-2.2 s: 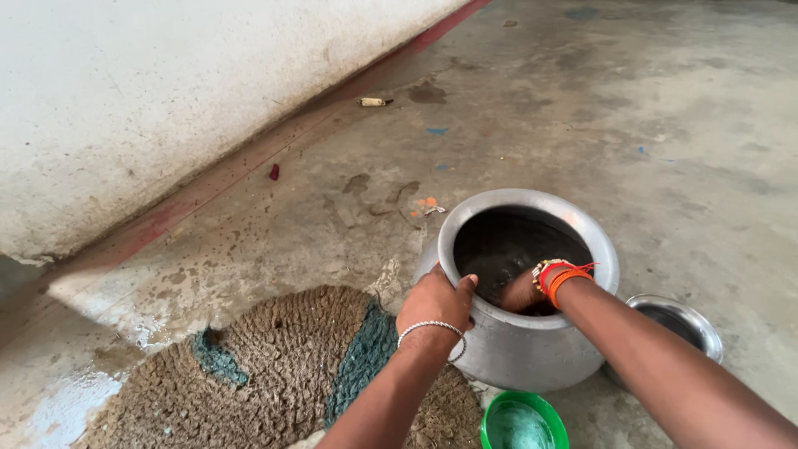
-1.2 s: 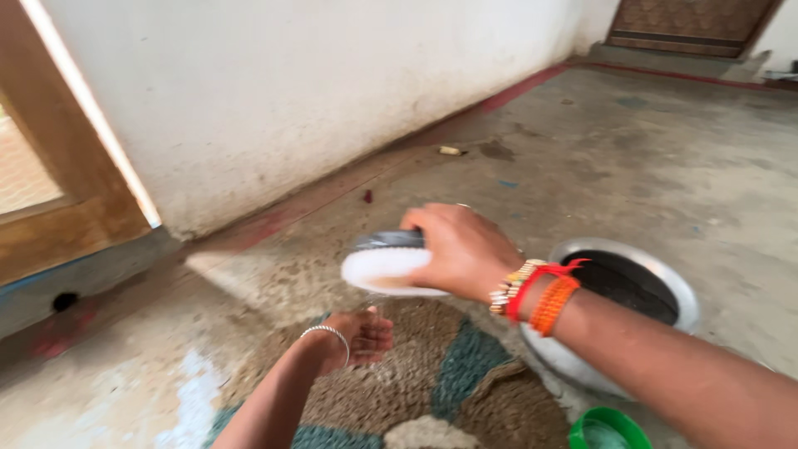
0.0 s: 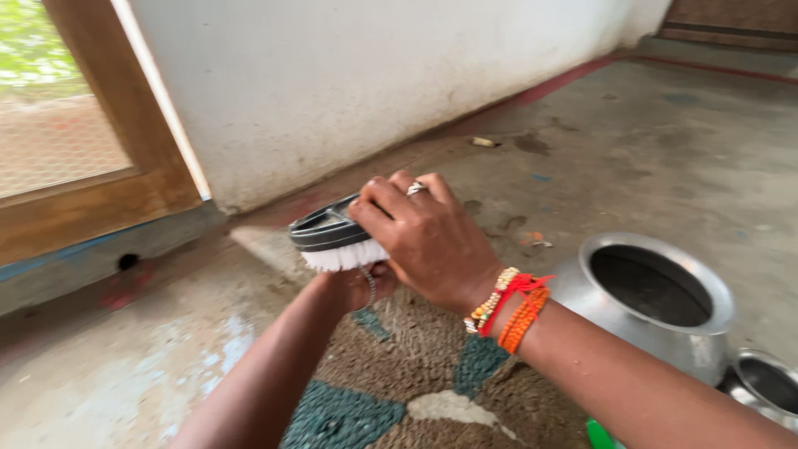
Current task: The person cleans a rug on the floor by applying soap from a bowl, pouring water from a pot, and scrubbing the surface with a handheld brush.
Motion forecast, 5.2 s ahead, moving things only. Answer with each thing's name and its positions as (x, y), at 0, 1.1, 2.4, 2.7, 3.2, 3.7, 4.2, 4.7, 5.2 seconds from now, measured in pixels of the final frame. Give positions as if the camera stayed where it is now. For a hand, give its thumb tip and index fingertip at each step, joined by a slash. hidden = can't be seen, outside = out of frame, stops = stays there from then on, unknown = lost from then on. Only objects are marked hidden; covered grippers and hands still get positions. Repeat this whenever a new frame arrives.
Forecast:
scrub brush with white and orange bristles: (345, 234) (330, 242) (685, 437) outside outside stops
green plastic soap bowl: (601, 435) (601, 435) (601, 435) (618, 424) (558, 349) (490, 248) (505, 291) (512, 276) (505, 269)
left hand: (379, 236)/(381, 251) (365, 292)/(364, 301) (578, 374)/(581, 373) (600, 416)/(586, 399) (522, 351)/(541, 319) (489, 304)/(494, 264) (538, 330)/(531, 314) (511, 374)/(509, 375) (464, 319)/(461, 322)
right hand: (386, 239)/(361, 206) (313, 271)/(332, 195) (694, 392)/(672, 404) outside (573, 324)/(571, 308) (519, 237)/(516, 208) (530, 275)/(521, 267) (539, 263)/(529, 259) (534, 258)/(523, 257)

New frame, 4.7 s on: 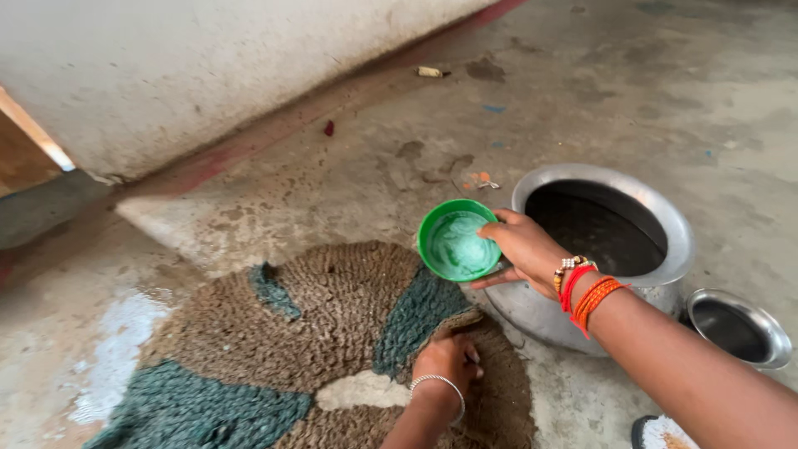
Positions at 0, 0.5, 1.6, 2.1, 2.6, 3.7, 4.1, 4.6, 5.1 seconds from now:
green plastic soap bowl: (460, 241) (452, 233) (404, 320) (438, 300) (456, 275) (455, 266) (455, 262) stops
left hand: (462, 350)/(460, 351) (414, 289)/(411, 293) outside (486, 447)/(485, 381) (472, 384)/(472, 343) (455, 341)/(452, 299) (448, 332)/(438, 287) (518, 413)/(519, 375) (476, 347)/(457, 318)
right hand: (480, 228)/(473, 221) (474, 221)/(465, 219) (410, 314)/(407, 298) (444, 295)/(440, 283) (468, 267)/(466, 257) (472, 254)/(470, 246) stops

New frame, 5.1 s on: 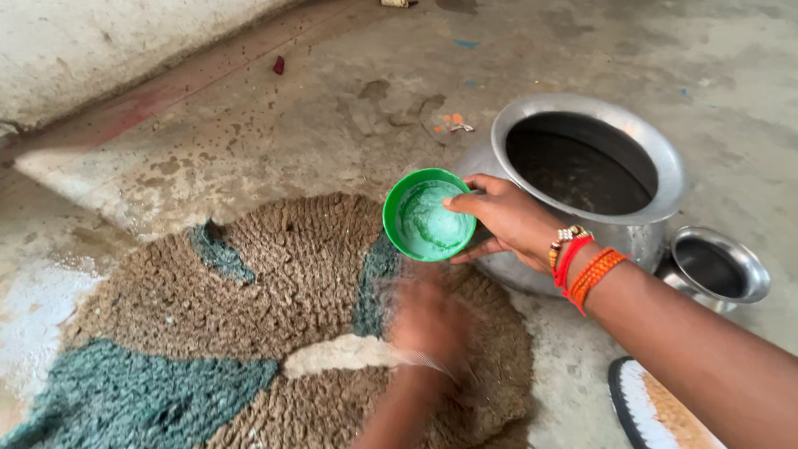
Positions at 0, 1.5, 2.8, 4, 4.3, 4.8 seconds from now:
green plastic soap bowl: (429, 216) (420, 255) (243, 319) (365, 229) (406, 222) (370, 219)
left hand: (453, 308)/(432, 279) outside/(550, 370) (233, 266)/(277, 213) (409, 349)/(412, 358) (390, 382)/(384, 371) (370, 448)/outside
right hand: (448, 202)/(447, 199) (436, 241)/(434, 229) (272, 367)/(235, 254) (377, 227)/(401, 189) (418, 218)/(441, 186) (380, 215)/(405, 179)

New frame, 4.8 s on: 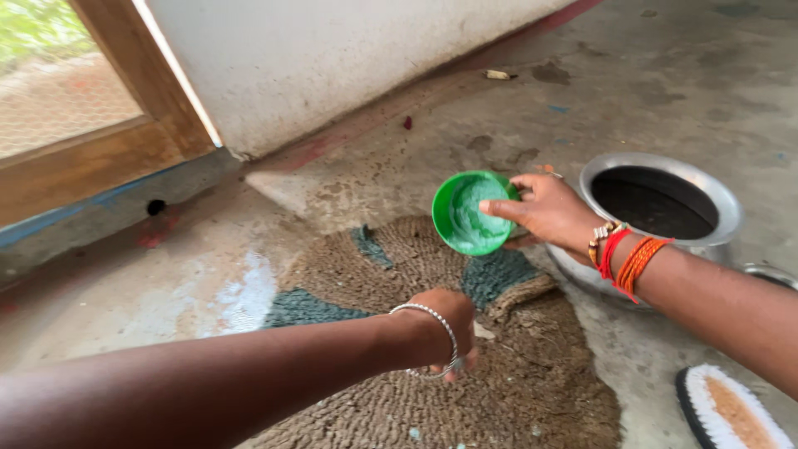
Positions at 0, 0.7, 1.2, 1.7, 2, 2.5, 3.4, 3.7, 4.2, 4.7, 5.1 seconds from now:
green plastic soap bowl: (475, 213) (424, 221) (476, 204) (460, 195) (480, 195) (521, 194) (627, 365) stops
small steel pot: (773, 277) (773, 277) (773, 277) (773, 277) (773, 277) (773, 277) (773, 277) (715, 235) (792, 180) (618, 110) (589, 161)
left hand: (460, 362)/(459, 368) (364, 326)/(343, 324) (425, 302)/(428, 297) (395, 238)/(394, 242) (419, 213)/(421, 217) (477, 190)/(477, 193) (469, 233)/(466, 245) (483, 220)/(478, 238) (475, 206)/(468, 225) (450, 206)/(441, 224) (452, 212)/(447, 229)
right hand: (484, 208)/(497, 194) (435, 212)/(455, 202) (487, 196)/(497, 194) (474, 190)/(492, 189) (491, 188)/(512, 193) (531, 185)/(548, 197) (681, 329)/(668, 322) (728, 298)/(748, 300) (785, 238)/outside (616, 200)/(635, 189) (630, 222)/(616, 220)

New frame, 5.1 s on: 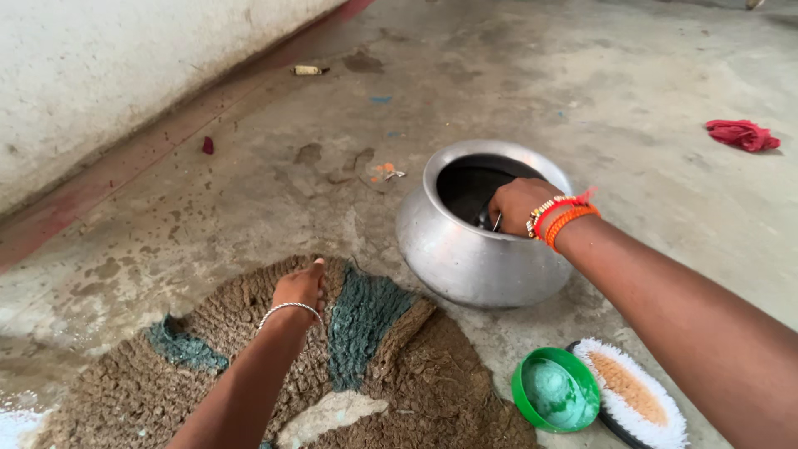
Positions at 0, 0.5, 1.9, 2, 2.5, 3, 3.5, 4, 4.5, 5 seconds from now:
small steel pot: (493, 217) (543, 211) (296, 219) (285, 226) (214, 323) (182, 298) (217, 386) (165, 349) outside outside
left hand: (321, 258)/(321, 283) (310, 256)/(315, 279) (224, 153)/(245, 178) (253, 170)/(258, 189) (278, 199)/(278, 216) (290, 247)/(280, 259) (193, 193)/(208, 223) (254, 175)/(263, 186) (231, 247)/(230, 247) outside/(3, 281)
right hand: (512, 224)/(496, 223) (506, 189)/(526, 187) (313, 209)/(344, 181) (323, 213)/(347, 185) (298, 231)/(337, 217) (323, 241)/(346, 223) (326, 267)/(348, 239) (308, 230)/(345, 221) (273, 287)/(287, 265) (170, 319)/(184, 322)

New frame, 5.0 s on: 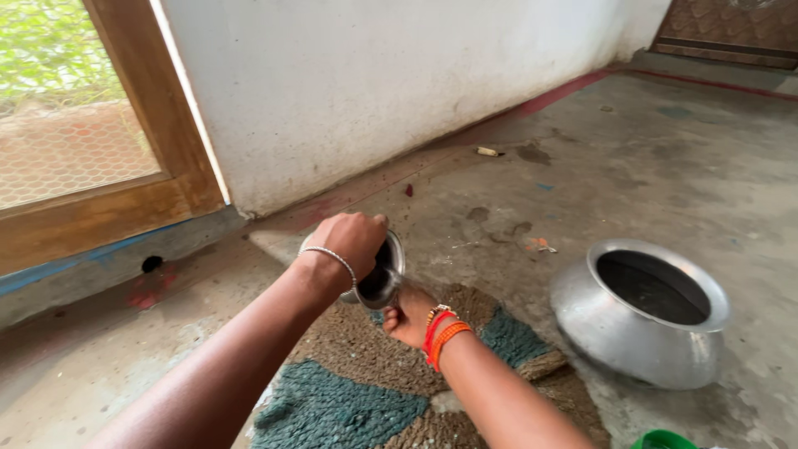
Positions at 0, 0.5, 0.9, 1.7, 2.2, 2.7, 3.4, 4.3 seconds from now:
small steel pot: (364, 267) (328, 290) (373, 291) (471, 323) (490, 356) (581, 305) (792, 298) outside
left hand: (365, 245)/(372, 234) (302, 240)/(309, 250) (350, 284)/(353, 292) (454, 372)/(447, 384) (449, 425)/(444, 420) (412, 362)/(402, 339) (733, 338)/(721, 326) (722, 364)/(718, 345)
right hand: (387, 291)/(394, 295) (317, 308)/(322, 250) (365, 323)/(359, 250) (442, 373)/(449, 268) (467, 394)/(452, 299) (552, 287)/(591, 215) outside (708, 378)/(712, 374)

